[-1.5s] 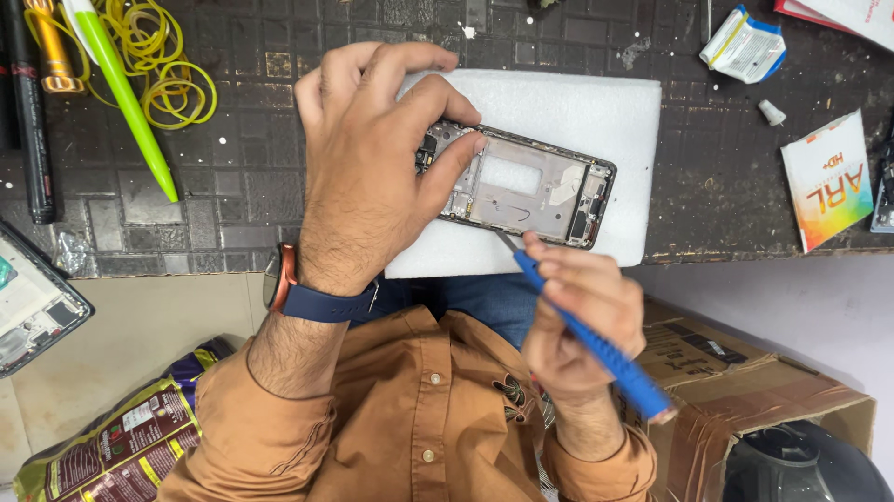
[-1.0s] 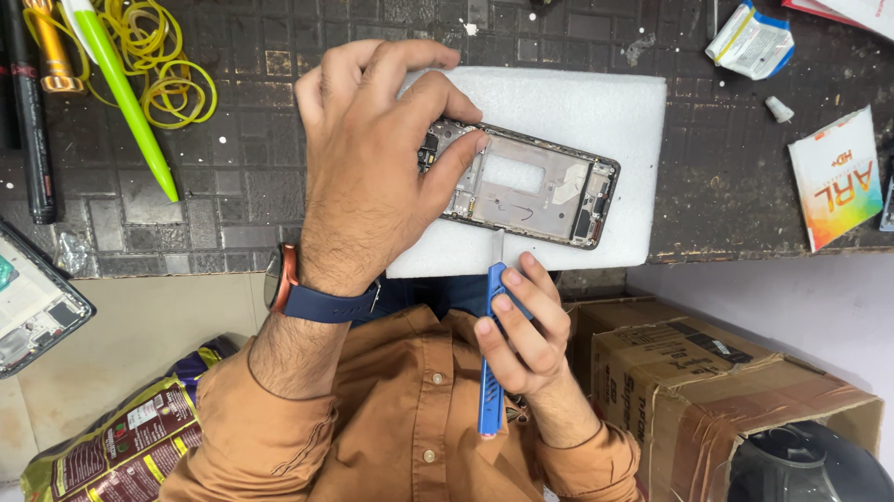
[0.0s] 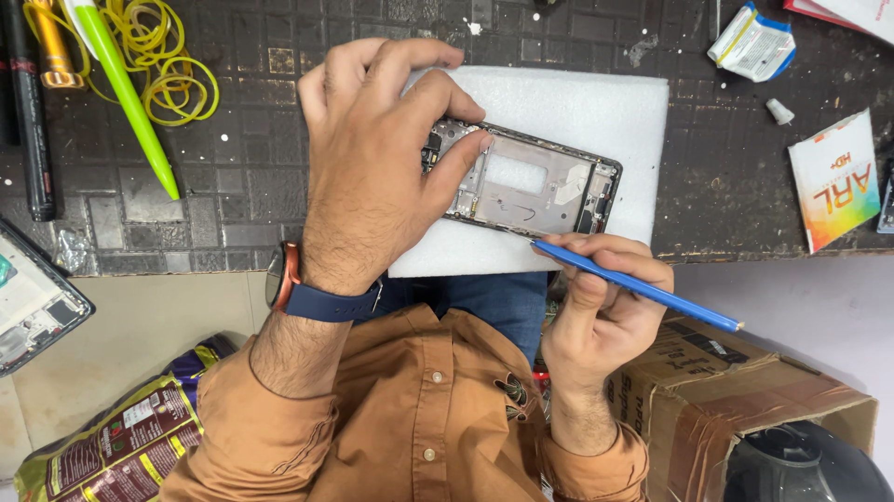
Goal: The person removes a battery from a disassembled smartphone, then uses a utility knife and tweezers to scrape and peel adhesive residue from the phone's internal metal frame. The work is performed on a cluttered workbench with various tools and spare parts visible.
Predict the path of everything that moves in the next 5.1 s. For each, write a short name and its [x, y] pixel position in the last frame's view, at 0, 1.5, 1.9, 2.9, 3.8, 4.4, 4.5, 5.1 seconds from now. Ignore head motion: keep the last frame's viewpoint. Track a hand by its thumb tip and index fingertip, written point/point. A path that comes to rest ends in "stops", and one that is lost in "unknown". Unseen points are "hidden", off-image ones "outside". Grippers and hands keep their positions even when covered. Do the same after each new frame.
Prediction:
blue utility knife: [629, 283] [544, 345] [553, 345] [507, 337] [498, 315] [642, 293] [543, 246] [505, 242]
right hand: [590, 276]/[609, 259] [509, 305]/[527, 306] [516, 310]/[538, 310] [491, 295]/[495, 312] [482, 300]/[481, 316] [590, 266]/[603, 252] [524, 243]/[534, 217] [508, 239]/[516, 226]

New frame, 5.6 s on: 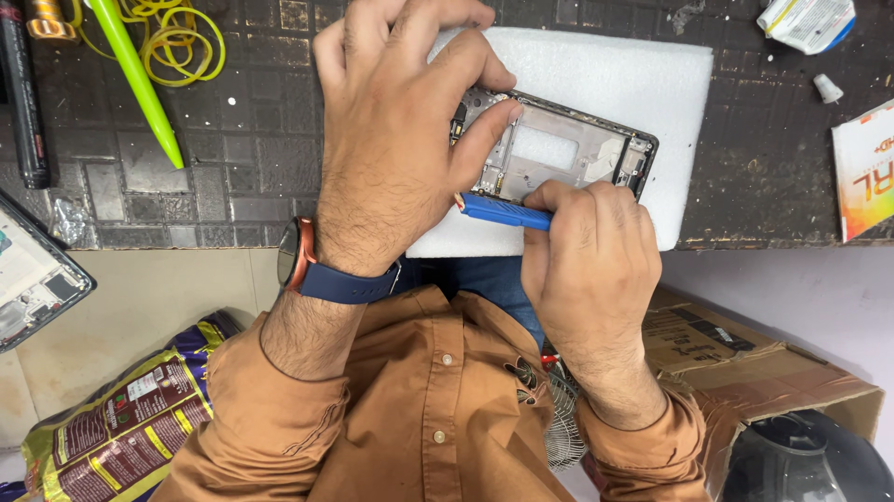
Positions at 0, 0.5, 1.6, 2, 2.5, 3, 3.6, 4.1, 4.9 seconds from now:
blue utility knife: [525, 218] [534, 221] [777, 290] [644, 291] [592, 298] [589, 295] [588, 296] [581, 304] [518, 336]
left hand: [513, 110]/[492, 83] [511, 110]/[490, 82] [515, 126]/[497, 89] [513, 127]/[492, 89] [515, 129]/[493, 89] [516, 130]/[495, 92] [521, 127]/[499, 87] stops
right hand: [533, 214]/[546, 200] [536, 220]/[547, 201] [704, 270]/[713, 242] [581, 265]/[604, 255] [541, 269]/[567, 270] [538, 265]/[566, 268] [537, 265]/[563, 267] [528, 268]/[556, 272] [486, 282]/[494, 287]

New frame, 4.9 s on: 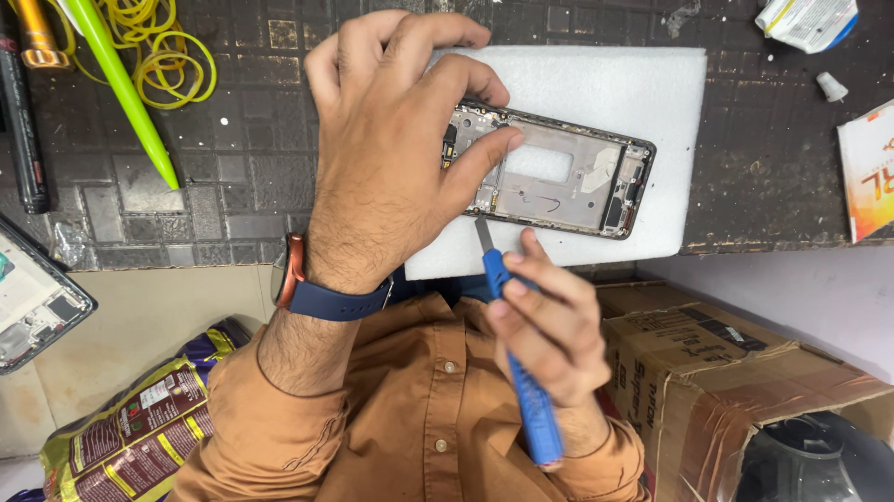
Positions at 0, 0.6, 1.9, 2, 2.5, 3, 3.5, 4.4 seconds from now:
smartphone metal frame: [546, 169] [548, 168] [543, 168] [543, 168] [543, 169] [538, 173] [535, 178] [535, 194]
blue utility knife: [518, 349] [507, 336] [652, 189] [650, 191] [633, 195] [727, 142] outside outside
right hand: [485, 295]/[493, 301] [476, 301]/[489, 315] [577, 195]/[591, 183] [574, 195]/[591, 184] [549, 194]/[568, 174] [632, 189]/[639, 135] [757, 8]/outside outside

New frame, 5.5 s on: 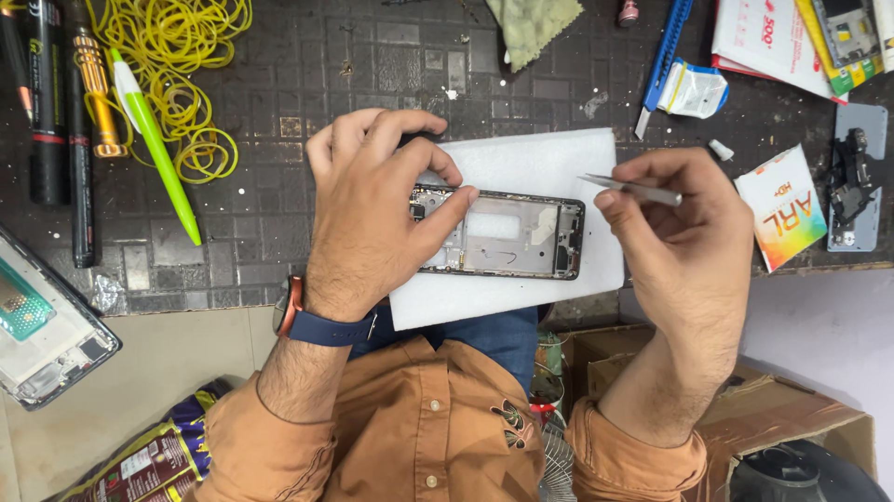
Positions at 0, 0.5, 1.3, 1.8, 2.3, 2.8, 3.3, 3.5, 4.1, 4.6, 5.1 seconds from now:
metal tweezers: [640, 190] [519, 178] [623, 202] [542, 256] [553, 250] [533, 243] [497, 247] [499, 208] [494, 191] [555, 305] [600, 280]
left hand: [470, 196]/[446, 185] [474, 194]/[450, 183] [473, 172]/[451, 166] [480, 176]/[450, 161] [483, 193]/[451, 176] [484, 193]/[449, 176] [483, 191]/[449, 176] [485, 189]/[448, 174] [483, 188]/[446, 173] [481, 183]/[450, 179] [503, 247]/[467, 220]
right hand: [607, 193]/[627, 175] [563, 184]/[561, 150] [592, 217]/[592, 206] [519, 264]/[523, 248] [531, 256]/[536, 242] [513, 245]/[517, 237] [489, 242]/[499, 248] [496, 223]/[503, 233] [497, 203]/[496, 203] [535, 287]/[535, 277] [564, 261]/[548, 256]

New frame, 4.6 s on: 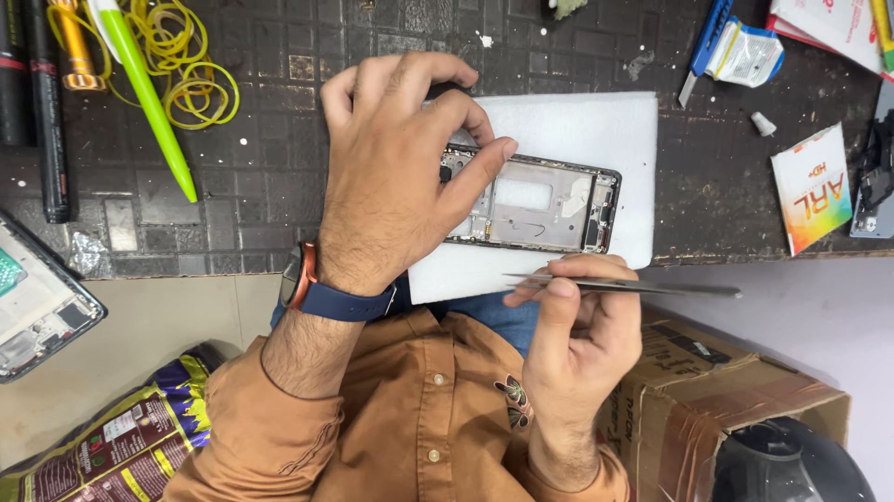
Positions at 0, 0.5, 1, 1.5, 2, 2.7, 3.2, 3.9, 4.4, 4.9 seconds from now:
smartphone metal frame: [528, 201] [525, 224] [512, 115] [457, 159] [444, 175] [447, 173] [448, 176] [448, 169] [449, 166] [435, 170]
metal tweezers: [622, 284] [613, 241] [704, 312] [652, 321] [617, 306] [613, 305] [629, 308] [584, 314] [575, 305] [595, 301]
left hand: [511, 150]/[477, 144] [531, 222]/[493, 191] [529, 189]/[500, 192] [515, 231]/[520, 134] [516, 208]/[526, 148] [527, 207]/[536, 149] [533, 209]/[539, 151] [530, 204]/[537, 140] [530, 203]/[534, 136] [517, 205]/[516, 135]
right hand: [563, 267]/[562, 257] [591, 242]/[574, 236] [668, 301]/[677, 292] [608, 278]/[639, 290] [570, 254]/[609, 274] [567, 245]/[603, 271] [566, 232]/[608, 258] [544, 235]/[578, 263] [538, 234]/[573, 266] [554, 248]/[593, 262]

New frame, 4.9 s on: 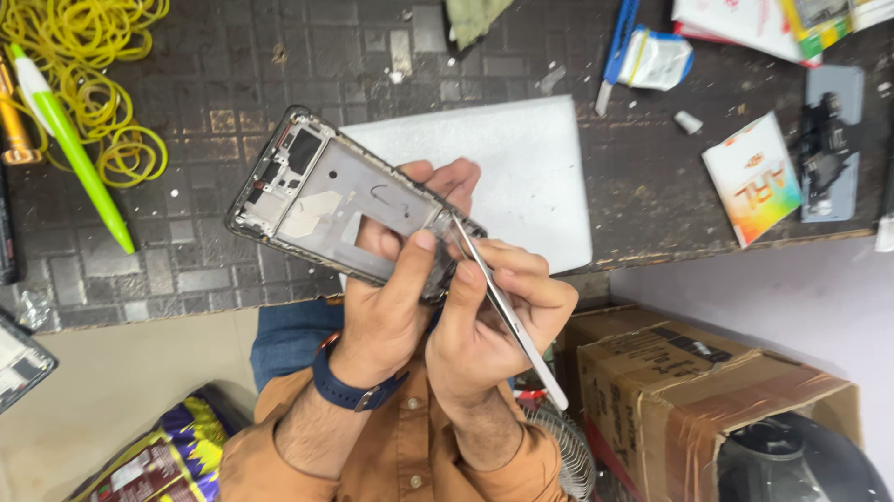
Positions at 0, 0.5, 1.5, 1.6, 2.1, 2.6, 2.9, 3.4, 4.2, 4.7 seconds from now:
smartphone metal frame: [352, 205] [355, 193] [405, 158] [405, 159] [400, 168] [399, 164] [400, 161] [411, 171] stops
metal tweezers: [508, 311] [584, 274] [562, 249] [556, 245] [549, 244] [544, 255] [518, 251] [448, 200] [478, 140] [495, 177]
left hand: [430, 229]/[426, 166] [415, 220]/[417, 148] [446, 204]/[458, 152] [438, 205]/[454, 159] [433, 214]/[451, 166] [434, 212]/[452, 167] [434, 211]/[450, 166] [434, 208]/[451, 180] [440, 218]/[448, 183] [438, 218]/[447, 186]
right hand: [466, 265]/[505, 275] [563, 255]/[552, 233] [505, 228]/[506, 213] [496, 226]/[498, 211] [489, 223]/[494, 211] [478, 224]/[484, 212] [464, 220]/[467, 209] [444, 222]/[444, 204] [451, 199]/[460, 181] [461, 213]/[462, 194]

